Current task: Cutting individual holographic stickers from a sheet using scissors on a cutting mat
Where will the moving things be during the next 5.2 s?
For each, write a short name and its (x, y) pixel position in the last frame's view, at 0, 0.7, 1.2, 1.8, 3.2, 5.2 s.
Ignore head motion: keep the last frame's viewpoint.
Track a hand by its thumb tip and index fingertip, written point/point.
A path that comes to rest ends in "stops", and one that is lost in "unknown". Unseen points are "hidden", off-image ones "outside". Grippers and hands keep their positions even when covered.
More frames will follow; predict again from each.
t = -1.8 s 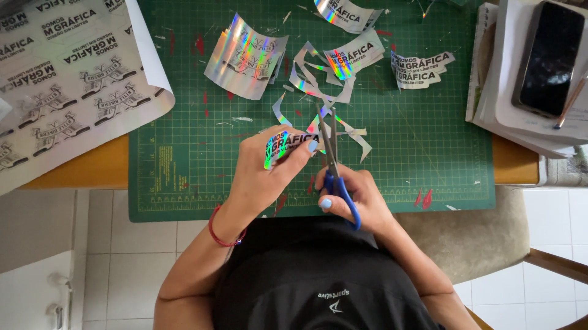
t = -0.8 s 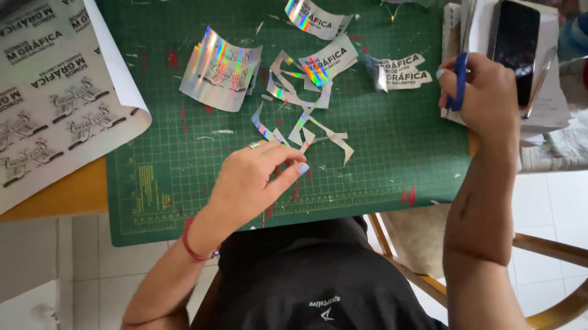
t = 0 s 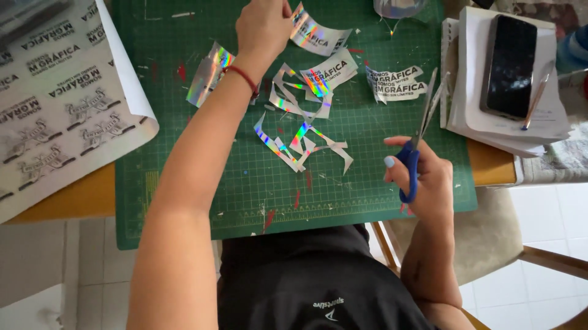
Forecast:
blue-handled scissors: (414, 145) (352, 166) (327, 176) (323, 177) (309, 189) (361, 171)
rectangular holographic Gráfica sticker: (318, 36) (291, 68) (295, 136) (272, 141) (263, 162) (308, 198)
left hand: (278, 20)/(285, 27) (252, 77)/(249, 30) (263, 156)/(245, 115) (238, 158)/(243, 132) (288, 160)/(275, 187) unknown
right hand: (390, 158)/(387, 146) (336, 195)/(334, 178) (312, 206)/(314, 192) (311, 210)/(310, 193) (297, 227)/(294, 204) (322, 193)/(332, 177)

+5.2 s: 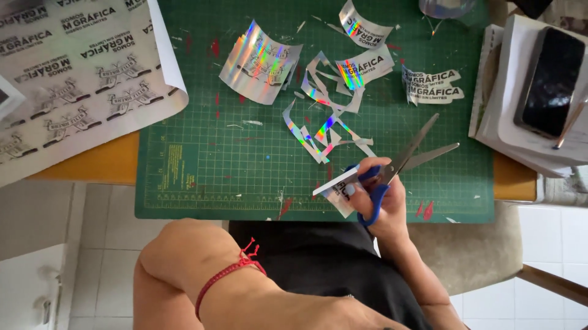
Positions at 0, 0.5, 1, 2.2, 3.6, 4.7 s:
blue-handled scissors: (392, 170) (394, 173) (400, 166) (336, 186) (339, 182) (343, 181)
rectangular holographic Gráfica sticker: (338, 190) (339, 194) (344, 182) (318, 140) (312, 143) (314, 148)
right hand: (349, 186)/(360, 172) (352, 189)/(363, 175) (355, 181)/(369, 164) (321, 227)/(316, 199) (325, 218)/(325, 202) (327, 218)/(326, 202)

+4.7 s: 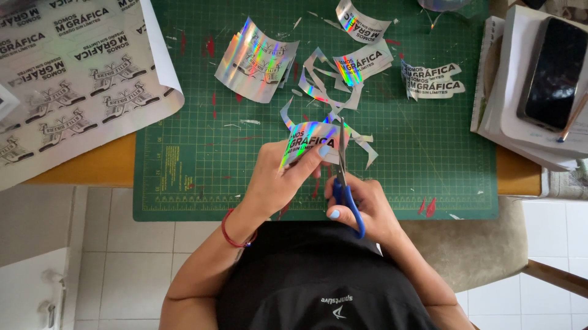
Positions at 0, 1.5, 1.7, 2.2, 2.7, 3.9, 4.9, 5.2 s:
rectangular holographic Gráfica sticker: (311, 143) (322, 141) (322, 142) (316, 141) (315, 140) (324, 139) stops
left hand: (324, 149)/(323, 170) (314, 148)/(309, 175) (315, 147)/(309, 174) (314, 145)/(305, 173) (316, 143)/(306, 174) (313, 135)/(304, 164) stops
right hand: (326, 215)/(325, 198) (327, 215)/(323, 193) (327, 216)/(323, 195) (327, 216)/(325, 198) (326, 212)/(328, 199) (327, 226)/(319, 198) stops

